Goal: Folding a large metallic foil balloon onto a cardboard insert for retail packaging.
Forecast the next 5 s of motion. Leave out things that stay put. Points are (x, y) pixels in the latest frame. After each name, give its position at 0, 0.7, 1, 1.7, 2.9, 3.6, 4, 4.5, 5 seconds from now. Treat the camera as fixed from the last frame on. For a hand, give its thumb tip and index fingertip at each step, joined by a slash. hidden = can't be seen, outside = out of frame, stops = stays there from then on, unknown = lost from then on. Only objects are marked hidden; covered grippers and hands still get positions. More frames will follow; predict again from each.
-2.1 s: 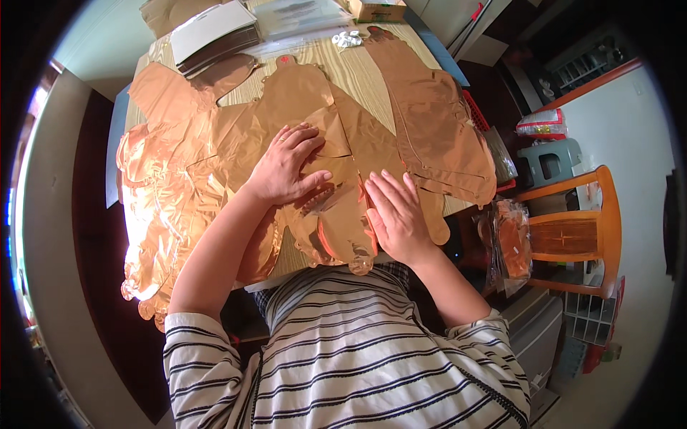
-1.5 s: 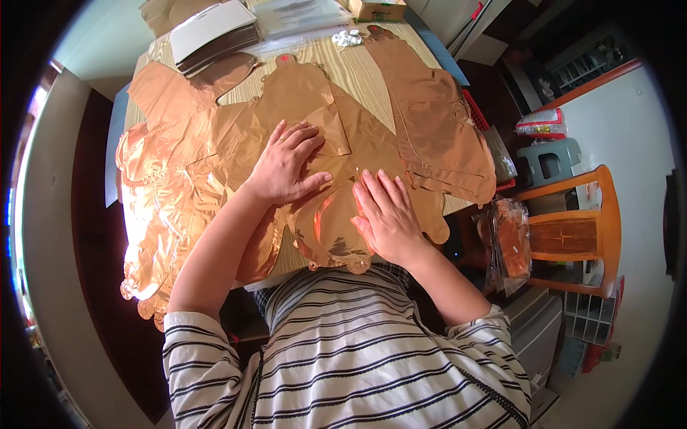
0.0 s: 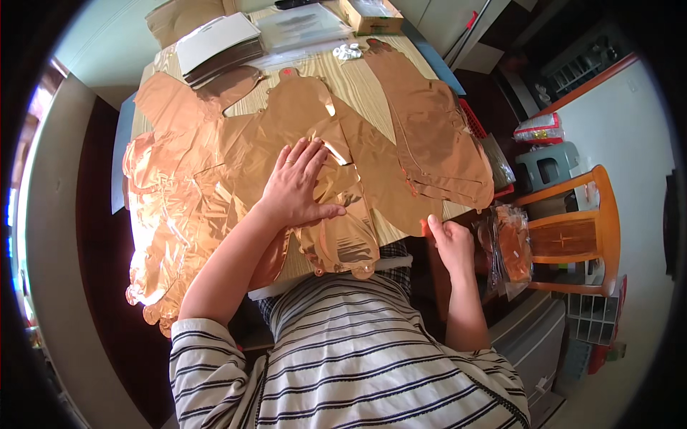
rose-gold foil letter balloon: (327, 177) (313, 173) (313, 171) (316, 174) (316, 165) (311, 171) (306, 171) (301, 182) (314, 175)
left hand: (342, 213)/(321, 147) (318, 202)/(320, 151) (311, 201)/(313, 154) (319, 140)/(326, 117) (334, 113)/(322, 89) (317, 91)/(300, 84) (245, 268)/(246, 273) (277, 285)/(278, 280) (318, 238)/(321, 216)
right hand: (432, 221)/(439, 237) (358, 209)/(353, 203) (338, 169)/(339, 135) (333, 179)/(337, 138) (344, 228)/(345, 180) (345, 225)/(346, 178) (348, 228)/(348, 179) (355, 227)/(352, 178) (361, 227)/(351, 180)

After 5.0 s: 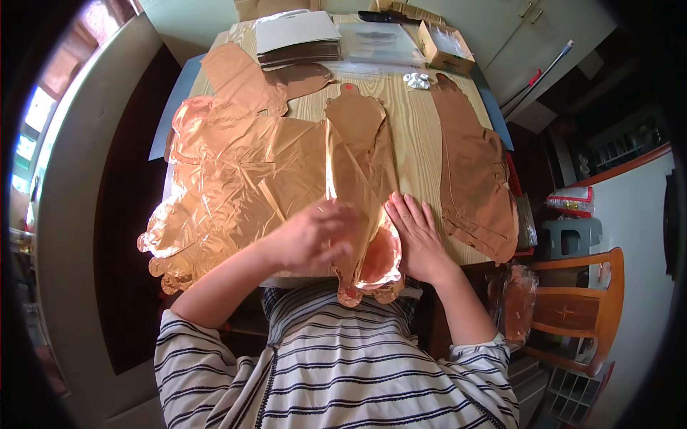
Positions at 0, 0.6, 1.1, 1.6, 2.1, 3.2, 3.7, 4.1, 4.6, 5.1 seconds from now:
rose-gold foil letter balloon: (362, 188) (363, 189) (362, 187) (360, 186) (360, 183) (361, 171) (370, 194) (367, 202) (369, 251) (369, 263)
printed FALL cardboard insert: (296, 29) (296, 29) (296, 29) (296, 29) (296, 29) (298, 29) (377, 119) (398, 137) (368, 206) (373, 220)
left hand: (348, 246)/(356, 227) (338, 219)/(342, 179) (332, 198)/(343, 174) (333, 192)/(340, 171) (335, 141)/(338, 127) (270, 54)/(270, 55) (361, 162)/(374, 142) (345, 268)/(346, 234) (318, 267)/(333, 238) (323, 280)/(342, 244)
right hand: (387, 248)/(391, 203) (398, 232)/(393, 197) (334, 248)/(337, 237) (328, 251)/(330, 225) (331, 270)/(330, 235) (370, 205)/(376, 174) (396, 141)/(381, 143) (436, 179)/(439, 183) (419, 256)/(407, 237) (401, 274)/(397, 266)

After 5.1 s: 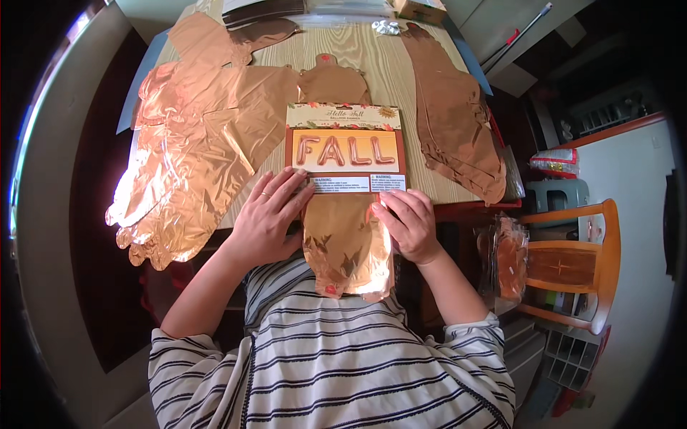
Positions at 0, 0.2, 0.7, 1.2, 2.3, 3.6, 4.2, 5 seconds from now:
rose-gold foil letter balloon: (346, 204) (347, 209) (346, 214) (337, 144) (351, 161) (348, 158) (351, 137) (357, 132)
printed FALL cardboard insert: (345, 149) (345, 154) (345, 163) (340, 152) (351, 160) (347, 173) (350, 153) (351, 154)
left hand: (296, 228)/(313, 184) (302, 217)/(314, 188) (302, 213)/(311, 199) (302, 193)/(291, 179) (329, 237)/(331, 221) (317, 231)/(336, 212) (307, 201)/(323, 178) (365, 158)/(384, 129)
right hand: (383, 216)/(377, 205) (382, 221)/(378, 211) (392, 206)/(388, 198) (374, 185)/(399, 175) (387, 207)/(390, 183) (371, 211)/(371, 195) (362, 195)/(364, 167) (327, 236)/(324, 183)

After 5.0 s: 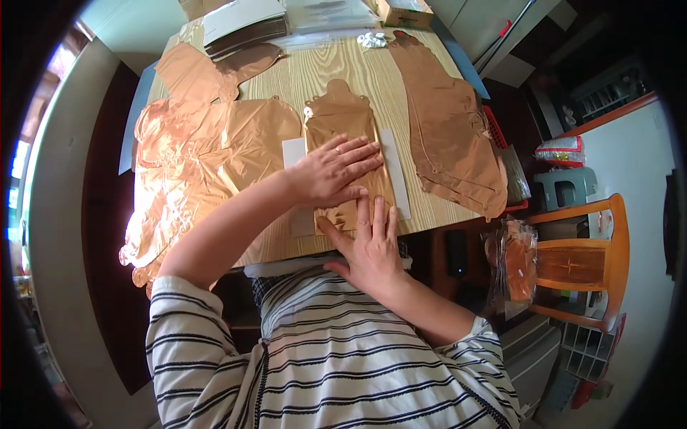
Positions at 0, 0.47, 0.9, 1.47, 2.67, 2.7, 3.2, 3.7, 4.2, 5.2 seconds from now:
rose-gold foil letter balloon: (349, 161) (354, 173) (344, 156) (350, 187) (342, 196) (341, 197) (341, 196) (337, 203) (344, 208) (351, 252)
printed FALL cardboard insert: (346, 182) (346, 182) (346, 182) (345, 208) (338, 229) (337, 230) (341, 234) (340, 239) (342, 248) (349, 287)
left hand: (359, 185)/(376, 154) (367, 153)/(368, 111) (374, 224)/(371, 174) (345, 257)/(361, 225) (345, 263)/(359, 238) (345, 263)/(359, 238) (335, 273)/(338, 235) (312, 248)/(311, 219) (287, 224)/(260, 179) (306, 257)/(302, 205)
right hand: (329, 264)/(320, 215) (330, 265)/(322, 216) (373, 233)/(382, 189) (424, 231)/(431, 232) (399, 245)/(398, 247) (396, 245)/(395, 246) (391, 249)/(393, 238) (391, 249)/(386, 241) (387, 264)/(380, 257) (396, 243)/(393, 231)

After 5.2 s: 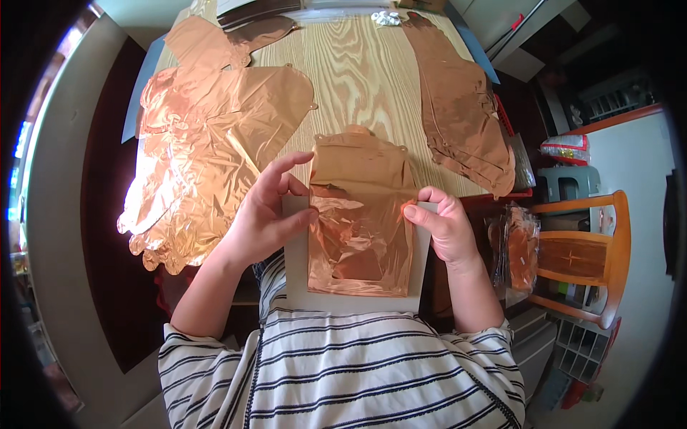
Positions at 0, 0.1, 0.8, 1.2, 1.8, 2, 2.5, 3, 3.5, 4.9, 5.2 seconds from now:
rose-gold foil letter balloon: (361, 214) (362, 214) (365, 256) (370, 280) (366, 183) (372, 183) stops
printed FALL cardboard insert: (356, 254) (357, 255) (361, 270) (363, 276) (360, 197) stops
left hand: (314, 218)/(313, 163) (311, 220)/(319, 175) (307, 242)/(306, 229) (304, 253)/(298, 251) (361, 189)/(358, 135) (364, 193)/(362, 142) (362, 193)/(361, 141) (357, 198)/(363, 143) stops
right hand: (407, 209)/(404, 197) (408, 205)/(407, 186) (413, 228)/(409, 216) (431, 232)/(429, 228) (384, 147)/(387, 144) (407, 155)/(422, 147) (397, 218)/(407, 223) (396, 218)/(404, 220) (403, 217)/(424, 211) (406, 184)/(402, 195) (398, 179)/(396, 189)

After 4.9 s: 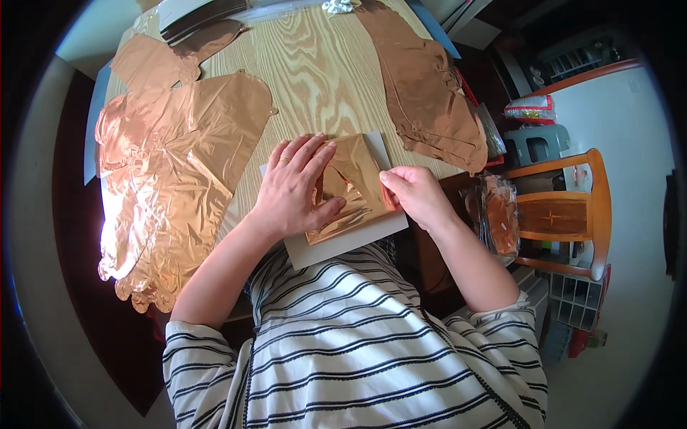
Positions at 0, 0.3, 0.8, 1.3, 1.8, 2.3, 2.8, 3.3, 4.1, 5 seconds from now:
rose-gold foil letter balloon: (346, 186) (346, 185) (337, 184) (329, 180) (329, 178) (326, 173) (320, 160) stops
printed FALL cardboard insert: (335, 198) (335, 198) (331, 197) (325, 194) (327, 192) (327, 187) (324, 176) stops
left hand: (336, 201)/(332, 143) (336, 201)/(331, 142) (279, 181)/(272, 160) (286, 187)/(267, 160) (285, 188)/(268, 152) (282, 177)/(268, 140) (279, 162)/(271, 121) (277, 164)/(275, 119) (285, 172)/(290, 160) (286, 190)/(288, 161)
right hand: (379, 175)/(377, 187) (371, 172)/(370, 182) (373, 168)/(373, 176) (368, 170)/(366, 177) (367, 170)/(365, 177) (366, 172)/(363, 175) (363, 163)/(368, 143) (363, 165)/(363, 143) (306, 218)/(306, 171) (301, 254)/(297, 194)

